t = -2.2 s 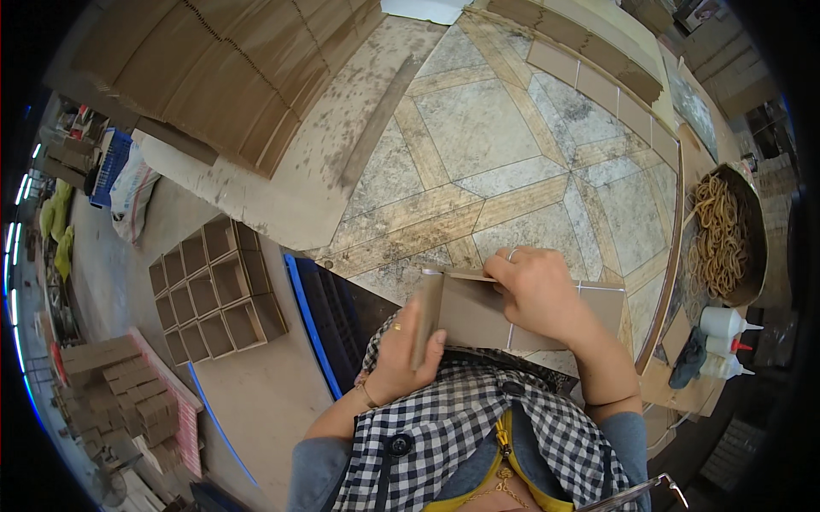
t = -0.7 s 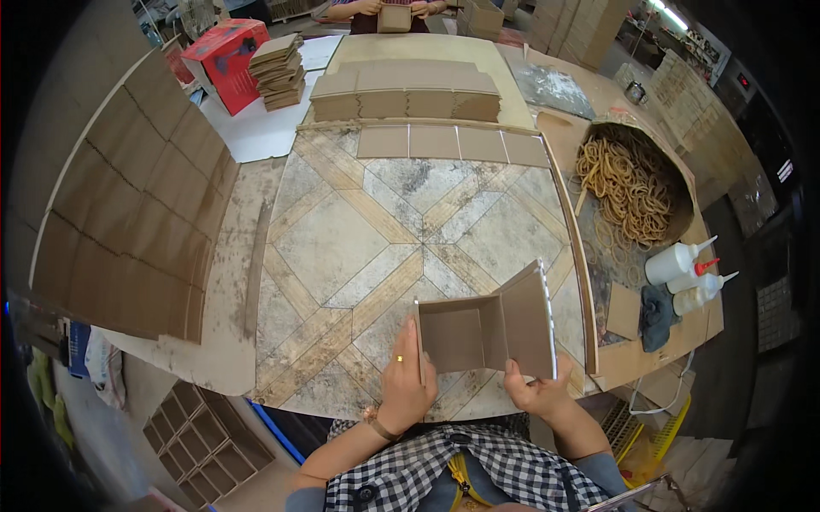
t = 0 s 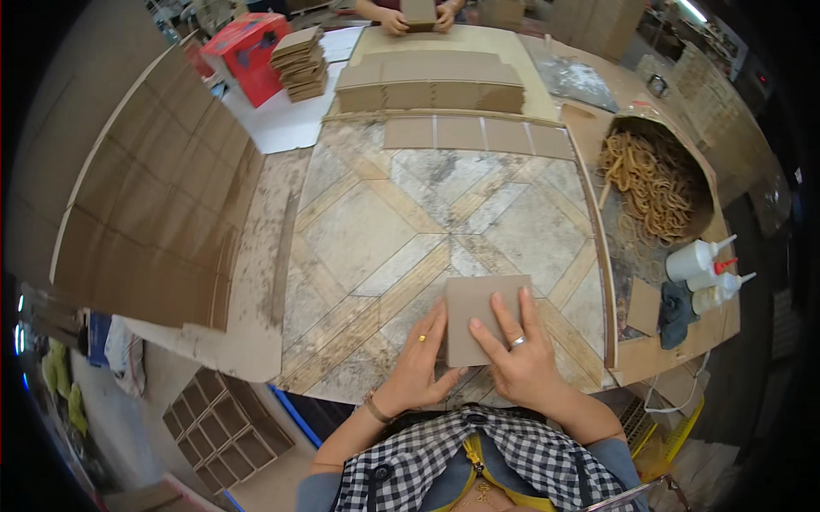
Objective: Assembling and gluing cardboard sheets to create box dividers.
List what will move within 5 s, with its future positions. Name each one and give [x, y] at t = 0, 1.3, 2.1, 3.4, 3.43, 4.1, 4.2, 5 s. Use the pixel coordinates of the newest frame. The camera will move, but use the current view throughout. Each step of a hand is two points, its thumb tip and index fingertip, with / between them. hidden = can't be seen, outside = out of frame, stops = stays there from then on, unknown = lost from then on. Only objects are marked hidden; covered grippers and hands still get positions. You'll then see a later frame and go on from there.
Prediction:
tan rubber band: hidden [648, 234] [457, 279] [485, 298] [485, 303] [491, 320] [503, 276] hidden
left hand: [460, 365]/[443, 304] [454, 379]/[449, 320] [448, 290]/[437, 291] [435, 293]/[442, 258] [431, 289]/[441, 257] [446, 324]/[432, 278] [445, 316]/[434, 291] [473, 374]/[446, 282]
right hand: [493, 353]/[475, 324] [645, 236]/[647, 238] [485, 270]/[482, 262] [538, 287]/[522, 266] [537, 283]/[520, 266] [531, 338]/[536, 334] [546, 295]/[543, 320] [524, 378]/[543, 265]

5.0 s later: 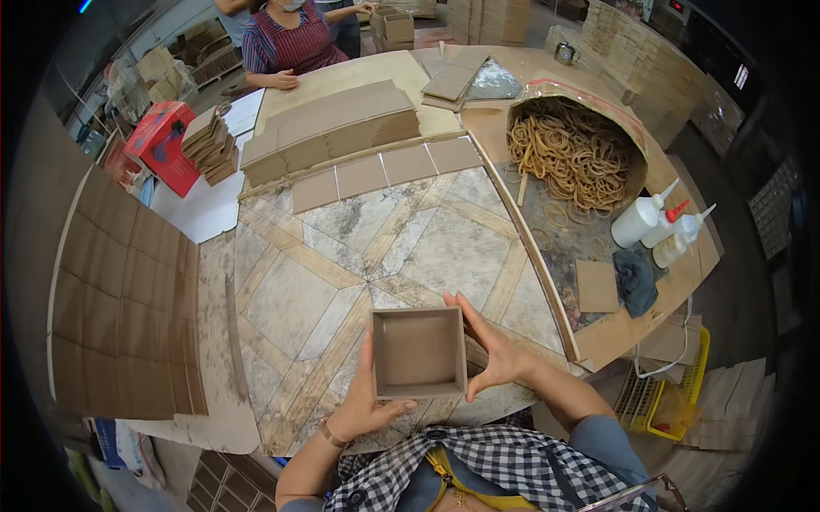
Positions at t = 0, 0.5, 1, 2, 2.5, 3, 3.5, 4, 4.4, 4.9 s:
folded brown cardboard box: [419, 352] [415, 333] [378, 324] [386, 341] stops
four-panel cardboard strip: hidden hidden hidden hidden hidden hidden hidden [452, 82] [448, 81] [391, 194]
left hand: [418, 410]/[369, 332] [407, 395]/[378, 335] [379, 376]/[372, 371] [350, 380]/[322, 347] [353, 379]/[330, 353] [350, 393]/[331, 375] [345, 412]/[335, 397] [344, 410]/[340, 398] [347, 379]/[337, 364] [294, 285]/[305, 279]
right hand: [470, 403]/[459, 291] [471, 368]/[462, 273] [430, 364]/[410, 273] [452, 112]/[449, 114] [451, 104]/[446, 113] [449, 100]/[447, 103] [455, 89]/[458, 93] [456, 81]/[452, 86] [435, 114]/[427, 112] [348, 258]/[344, 271]

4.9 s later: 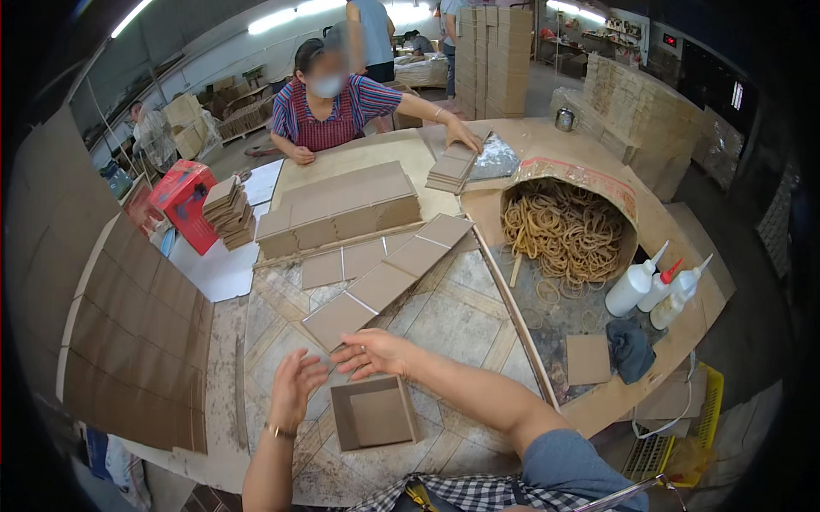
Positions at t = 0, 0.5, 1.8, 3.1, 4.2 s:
folded brown cardboard box: [373, 412] [373, 412] [372, 412] [391, 430] [391, 430]
four-panel cardboard strip: [388, 279] [375, 294] [400, 321] stops
tan rubber band: hidden hidden hidden [548, 293] [395, 472]
left hand: [298, 355]/[309, 350] [292, 340]/[296, 334] [370, 462]/[345, 409] [354, 471]/[343, 454] [320, 474]/[313, 464]
right hand: [347, 335]/[344, 345] [379, 344]/[375, 354] [598, 323]/[587, 322] [538, 302]/[543, 301] [483, 437]/[475, 418]

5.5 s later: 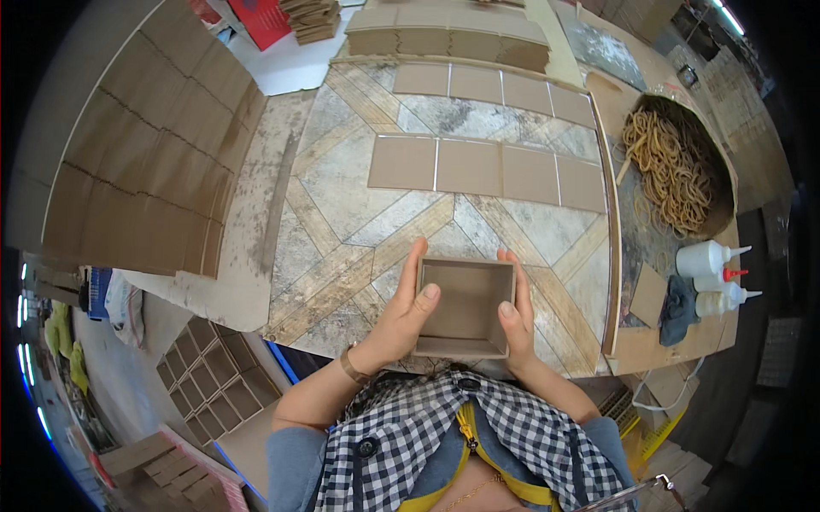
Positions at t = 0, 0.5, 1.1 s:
folded brown cardboard box: [464, 307] [339, 371] [241, 468]
left hand: [437, 282]/[416, 236] [365, 396]/[353, 370] [248, 466]/[243, 463]
right hand: [505, 302]/[509, 253] [358, 363]/[345, 319] [369, 337]/[354, 329]

